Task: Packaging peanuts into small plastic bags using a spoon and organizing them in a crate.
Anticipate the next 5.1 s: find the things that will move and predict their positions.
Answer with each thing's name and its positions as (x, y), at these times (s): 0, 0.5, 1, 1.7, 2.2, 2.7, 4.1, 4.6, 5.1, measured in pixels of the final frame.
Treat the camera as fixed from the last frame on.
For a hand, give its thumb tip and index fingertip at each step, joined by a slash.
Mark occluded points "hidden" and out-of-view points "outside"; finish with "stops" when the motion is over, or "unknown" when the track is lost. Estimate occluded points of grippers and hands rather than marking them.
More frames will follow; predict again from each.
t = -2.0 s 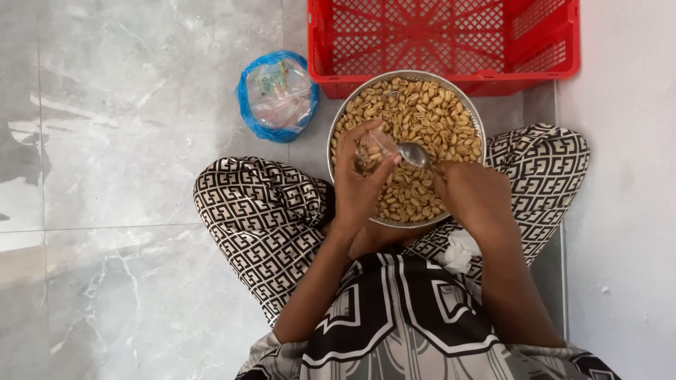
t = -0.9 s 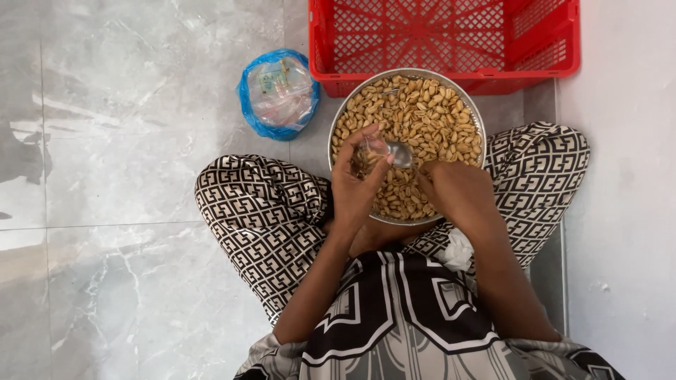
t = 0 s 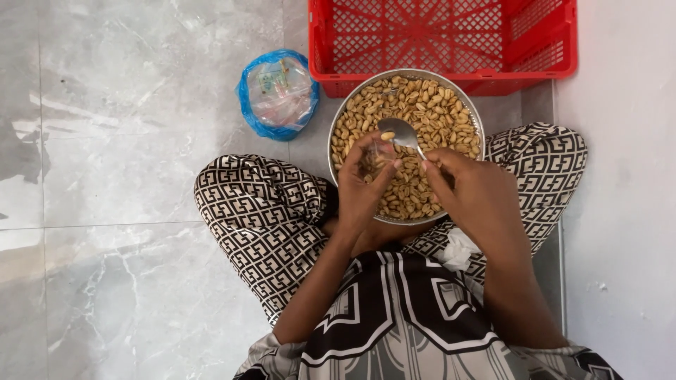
small clear plastic bag of peanuts: (377, 156) (380, 157) (379, 147) (393, 143) (376, 128) (366, 136) (364, 148) (374, 153) (382, 152)
metal spoon: (416, 149) (413, 153) (430, 155) (431, 161) (425, 162) (419, 146) (428, 149) (447, 139) (437, 135)
left hand: (402, 164)/(382, 133) (401, 164)/(383, 133) (390, 158)/(375, 131) (399, 145)/(397, 127) (407, 136)/(378, 106) (385, 135)/(364, 107) (385, 144)/(374, 121) (400, 149)/(387, 123) (405, 152)/(390, 126)
right hand: (431, 169)/(428, 161) (437, 171)/(427, 164) (442, 165)/(440, 163) (444, 158)/(441, 151) (446, 167)/(443, 159) (449, 154)/(445, 155) (449, 160)/(440, 145) (472, 155)/(457, 140) (468, 156)/(448, 133)

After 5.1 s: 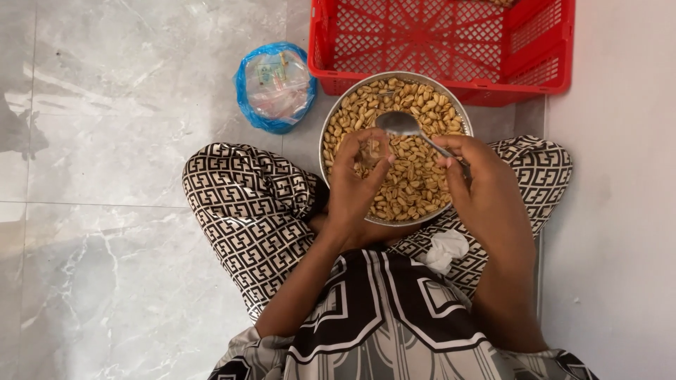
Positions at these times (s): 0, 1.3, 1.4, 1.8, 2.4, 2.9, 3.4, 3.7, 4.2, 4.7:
small clear plastic bag of peanuts: (371, 152) (406, 107) (410, 105) (419, 106) (410, 109) (399, 107) (401, 109) (385, 100) (392, 99) (389, 106)
metal spoon: (424, 137) (414, 151) stops
left hand: (392, 154)/(380, 128) (408, 112)/(402, 94) (409, 109)/(403, 94) (410, 91)/(416, 87) (407, 92)/(407, 95) (397, 88)/(414, 91) (385, 89)/(404, 95) (367, 92)/(383, 85) (380, 92)/(371, 77) (386, 96)/(392, 103)
right hand: (452, 162)/(435, 138) (404, 113)/(404, 94) (409, 109)/(407, 87) (431, 90)/(430, 94) (414, 89)/(415, 96) (397, 93)/(406, 89) (416, 82)/(402, 95) (397, 89)/(403, 73) (404, 90)/(394, 88) (388, 97)/(391, 97)

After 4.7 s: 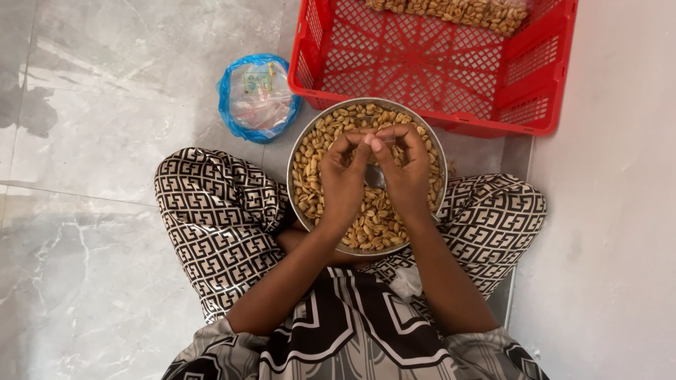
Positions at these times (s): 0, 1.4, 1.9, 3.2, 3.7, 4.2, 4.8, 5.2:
small clear plastic bag of peanuts: (373, 146) (369, 140) (378, 148) (385, 164) (376, 156) (378, 158) (374, 158) (360, 150)
left hand: (371, 136)/(376, 142) (342, 129)/(361, 134) (356, 135)/(364, 158) (368, 149)/(373, 175) (346, 138)/(359, 164) (356, 138)/(363, 167) (351, 140)/(359, 169) (349, 132)/(360, 153)
right hand: (372, 138)/(376, 137) (386, 138)/(375, 155) (390, 144)/(387, 157) (391, 153)/(377, 158) (399, 143)/(385, 166) (387, 152)/(384, 180) (396, 147)/(393, 182) (350, 172)/(353, 126)

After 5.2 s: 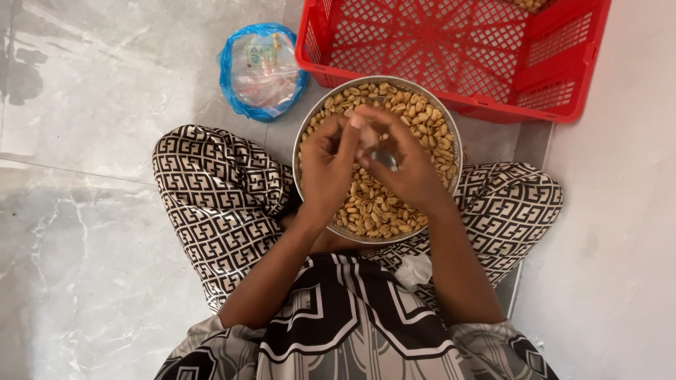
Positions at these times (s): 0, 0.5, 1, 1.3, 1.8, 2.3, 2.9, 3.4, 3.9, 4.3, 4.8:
small clear plastic bag of peanuts: (367, 136) (362, 152) (366, 148) (365, 148) (360, 137) (372, 134) (372, 151) (372, 151) (370, 141) (380, 142) (382, 144)
left hand: (356, 117)/(366, 140) (367, 127)/(364, 129) (366, 124)/(361, 130) (365, 124)/(362, 128) (352, 115)/(355, 119) (372, 115)/(370, 101) (369, 124)/(372, 132) (368, 128)/(368, 127) (366, 130)/(371, 129) (374, 131)/(381, 133) (373, 125)/(383, 131)
right hand: (356, 159)/(359, 110) (358, 144)/(349, 167) (355, 161)/(349, 182) (360, 164)/(347, 175) (359, 161)/(353, 129) (360, 152)/(347, 128) (360, 148)/(343, 170) (352, 173)/(343, 168) (364, 164)/(368, 121) (390, 131)/(393, 134) (397, 127)/(393, 136)

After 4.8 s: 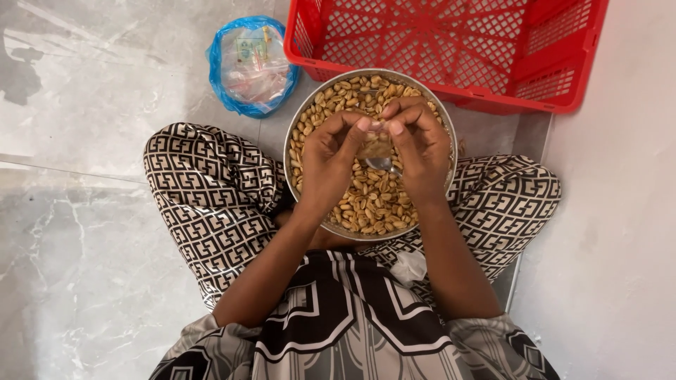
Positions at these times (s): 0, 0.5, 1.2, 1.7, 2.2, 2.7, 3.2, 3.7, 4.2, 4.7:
small clear plastic bag of peanuts: (377, 139) (375, 137) (366, 123) (370, 133) (380, 134) (381, 132) (383, 133) (384, 126) stops
left hand: (368, 120)/(378, 126) (363, 118)/(379, 125) (354, 109)/(352, 90) (365, 118)/(369, 121) (382, 126)/(381, 113) (386, 136)/(391, 123) (386, 138)/(391, 129) (383, 142)/(385, 131) (376, 145)/(373, 126) (367, 132)/(365, 133)
right hand: (392, 121)/(389, 131) (389, 113)/(385, 128) (377, 120)/(380, 106) (378, 119)/(375, 124) (390, 115)/(383, 127) (396, 122)/(389, 121) (393, 125)/(390, 122) (404, 114)/(401, 123) (405, 114)/(405, 118) (407, 111)/(408, 113)

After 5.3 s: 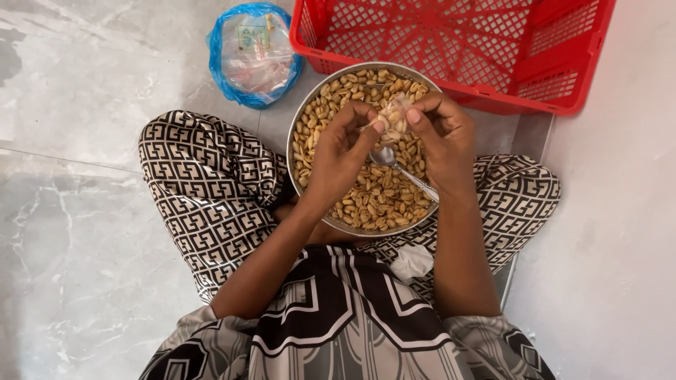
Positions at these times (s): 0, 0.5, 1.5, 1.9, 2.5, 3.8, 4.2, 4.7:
small clear plastic bag of peanuts: (393, 119) (386, 121) (377, 120) (382, 141) (369, 150) (362, 165) (358, 150) (361, 152)
left hand: (382, 123)/(382, 122) (396, 139)/(388, 132) (372, 125)/(359, 86) (379, 143)/(381, 133) (380, 162)/(388, 154) (363, 173)/(381, 183) (357, 152)/(365, 126) (365, 165)/(372, 151)
right hand: (410, 110)/(411, 116) (407, 111)/(408, 117) (404, 119)/(407, 116) (391, 128)/(391, 128) (384, 136)/(383, 133) (370, 150)/(368, 147) (389, 150)/(391, 131) (373, 144)/(376, 144)

